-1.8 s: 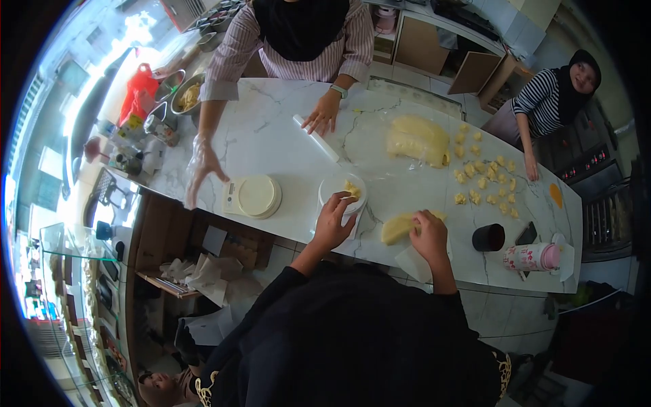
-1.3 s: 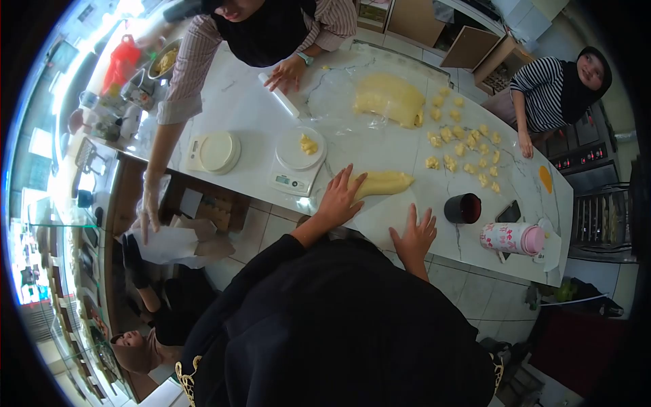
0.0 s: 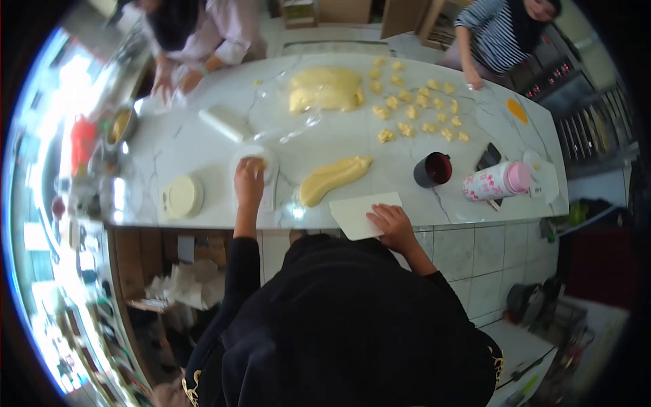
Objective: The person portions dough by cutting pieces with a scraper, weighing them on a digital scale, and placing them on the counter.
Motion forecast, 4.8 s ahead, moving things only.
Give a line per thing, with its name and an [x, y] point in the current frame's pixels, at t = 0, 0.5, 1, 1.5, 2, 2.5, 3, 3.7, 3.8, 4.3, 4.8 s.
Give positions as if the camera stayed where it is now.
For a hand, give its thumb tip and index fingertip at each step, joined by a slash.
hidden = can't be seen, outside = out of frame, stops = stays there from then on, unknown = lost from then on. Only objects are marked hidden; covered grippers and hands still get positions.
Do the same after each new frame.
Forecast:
white dough scraper: [363, 215] [372, 217] [377, 229] [391, 237] [320, 184] [294, 188] [322, 192] [321, 195] [318, 194] [293, 189] [328, 180]
long yellow dough log: [334, 178] [334, 178] [334, 178] [334, 178] [337, 175] [322, 178] [329, 168] [330, 170] [329, 170] [322, 177] [305, 183]
small yellow dough piece: [261, 163] [331, 142] [429, 140] [429, 146] stops
left hand: [262, 166]/[261, 159] [334, 141]/[330, 134] [430, 143]/[433, 136] [413, 143]/[417, 137] [317, 198]/[301, 183] [301, 205]/[296, 200] [236, 156]/[237, 153] [305, 195]/[304, 177] [303, 194]/[301, 180] [295, 201]/[292, 197] [227, 172]/[221, 161]
right hand: [381, 229]/[369, 213] [388, 243]/[387, 222] [393, 246]/[395, 233] [392, 238]/[395, 226] [329, 189]/[327, 171] [304, 207]/[293, 189] [315, 195]/[325, 173] [312, 199]/[324, 176] [308, 197]/[317, 173] [297, 205]/[288, 176] [330, 173]/[330, 143]

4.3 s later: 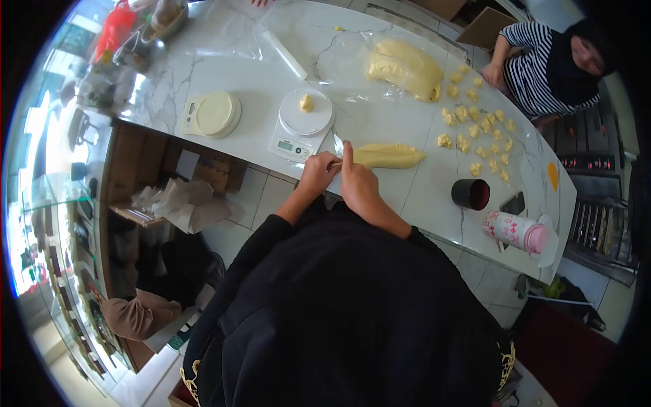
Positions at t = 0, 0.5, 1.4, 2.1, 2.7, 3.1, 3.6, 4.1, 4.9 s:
white dough scraper: [339, 151] [384, 160] [410, 185] [480, 160] [507, 162] [552, 280] [517, 322] [459, 197] [353, 163]
long yellow dough log: [384, 156] [372, 157] [372, 157] [372, 157] [372, 157] [372, 157] [372, 157] [413, 160] [364, 152]
small yellow dough piece: [306, 103] [306, 103] [306, 103] [306, 103] [306, 103] [308, 95] hidden hidden [458, 161]
left hand: [339, 164]/[337, 158] [286, 108]/[283, 94] [262, 88]/[258, 75] [195, 112]/[162, 113] [296, 107]/[293, 84] [309, 97]/[312, 87] [466, 165]/[472, 159] [379, 162]/[380, 135] [342, 158]/[343, 146]
right hand: [346, 171]/[348, 138] [397, 157]/[411, 130] [421, 193]/[441, 193] [483, 170]/[507, 186] [511, 174]/[530, 185] [549, 291]/[556, 308] [513, 333]/[515, 346] [467, 212]/[480, 197] [362, 161]/[369, 135]

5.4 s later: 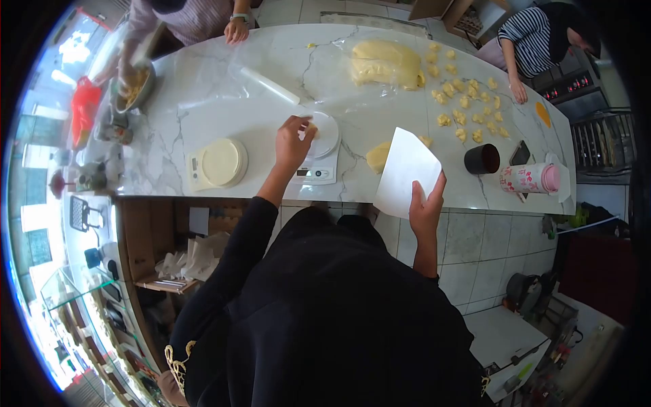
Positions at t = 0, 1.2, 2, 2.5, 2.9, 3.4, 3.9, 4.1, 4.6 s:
white dough scraper: [408, 173] [481, 149] [512, 135] [402, 166] [574, 206] [387, 169] [379, 165] [405, 158] hidden
long yellow dough log: [381, 155] [381, 155] [404, 152] [402, 149] [398, 153] [413, 146] [386, 155] stops
left hand: [316, 128]/[314, 116] [319, 154]/[314, 157] [368, 162]/[377, 143] [369, 165]/[370, 159] [366, 172]/[365, 166] [368, 169]/[363, 166] [344, 151]/[337, 141] [315, 126]/[313, 123] [307, 128]/[305, 126]
right hand: [416, 180]/[435, 162] [483, 152]/[511, 135] [513, 145]/[546, 126] [417, 177]/[434, 147] [566, 198]/[584, 256] [392, 181]/[417, 146] [383, 170]/[403, 130] [405, 162]/[437, 129] unknown

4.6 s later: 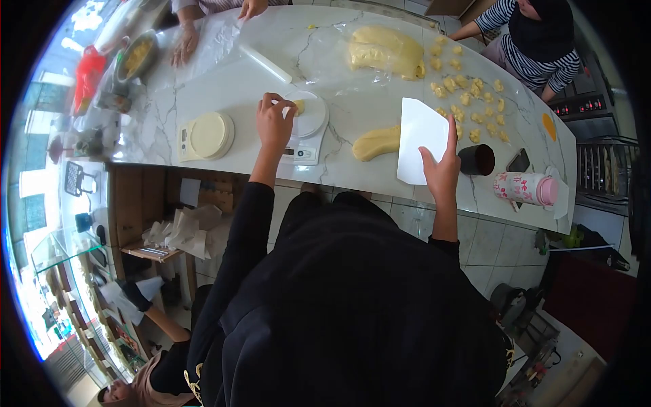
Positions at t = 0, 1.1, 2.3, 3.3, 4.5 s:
white dough scraper: hidden [434, 154] [382, 164] [353, 160] [438, 132]
left hand: [294, 107]/[292, 105] [264, 98]/[264, 95] [349, 156]/[354, 140] [345, 159]/[344, 157] [246, 104]/[215, 95]

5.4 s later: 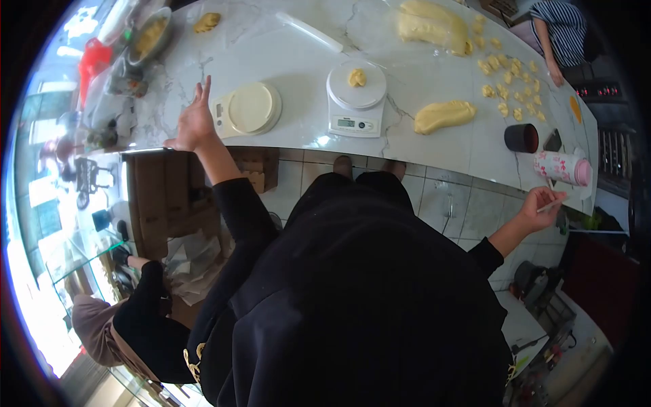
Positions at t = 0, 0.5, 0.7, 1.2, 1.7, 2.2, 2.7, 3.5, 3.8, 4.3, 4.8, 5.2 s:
white dough scraper: [552, 203] [558, 205] [561, 194] [557, 244] [549, 252] [529, 279] [522, 125] [430, 123] [478, 130] [488, 143] [477, 123] [455, 126]
long yellow dough log: [444, 116] [444, 116] [444, 116] [444, 116] [444, 116] [444, 116] [444, 116] [444, 116] [444, 116] [444, 116] [437, 118] [472, 110]
small yellow dough piece: [356, 78] [356, 78] [356, 78] [359, 78] [521, 86] [536, 121] [531, 120] stops
small yellow dough piece: hidden hidden hidden hidden hidden hidden hidden [395, 105] [343, 74] [363, 80] stops
left hand: [163, 143]/[185, 99] [143, 165]/[172, 137] [245, 77]/[252, 82] [360, 82]/[370, 73] [523, 84]/[527, 81] [536, 126]/[542, 126] [437, 113]/[426, 82] [409, 107]/[399, 97] [345, 69]/[341, 54] [392, 73]/[383, 45] [418, 130]/[432, 111] [422, 123]/[424, 115]
right hand: [559, 200]/[563, 192] [559, 214]/[567, 203] [558, 205]/[559, 188] [562, 251]/[564, 242] [554, 255]/[555, 244] [532, 285]/[535, 283] [527, 135]/[531, 116] [436, 114]/[439, 97] [487, 130]/[490, 118] [495, 147]/[499, 137] [484, 123]/[488, 112] [459, 126]/[464, 111]

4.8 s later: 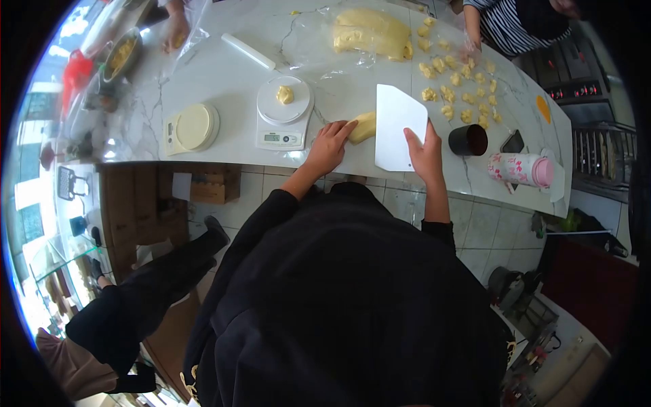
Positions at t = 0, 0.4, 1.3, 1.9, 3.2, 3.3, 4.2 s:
white dough scraper: [400, 127] [373, 132] [371, 140] [341, 126] [387, 100] [393, 101] [403, 112]
long yellow dough log: [364, 126] [402, 115] [394, 118] [353, 126] [353, 126] [353, 126] [367, 126]
left hand: [343, 140]/[356, 120] [347, 132]/[348, 124] [349, 132]/[349, 115] [318, 113]/[314, 104] [245, 95]/[238, 84] [258, 101]/[253, 90] [347, 138]/[346, 124]
right hand: [407, 126]/[414, 115] [377, 132]/[384, 116] [375, 132]/[385, 115] [346, 118]/[355, 98] [400, 98]/[413, 86] [406, 100]/[418, 87] [412, 109]/[415, 91]

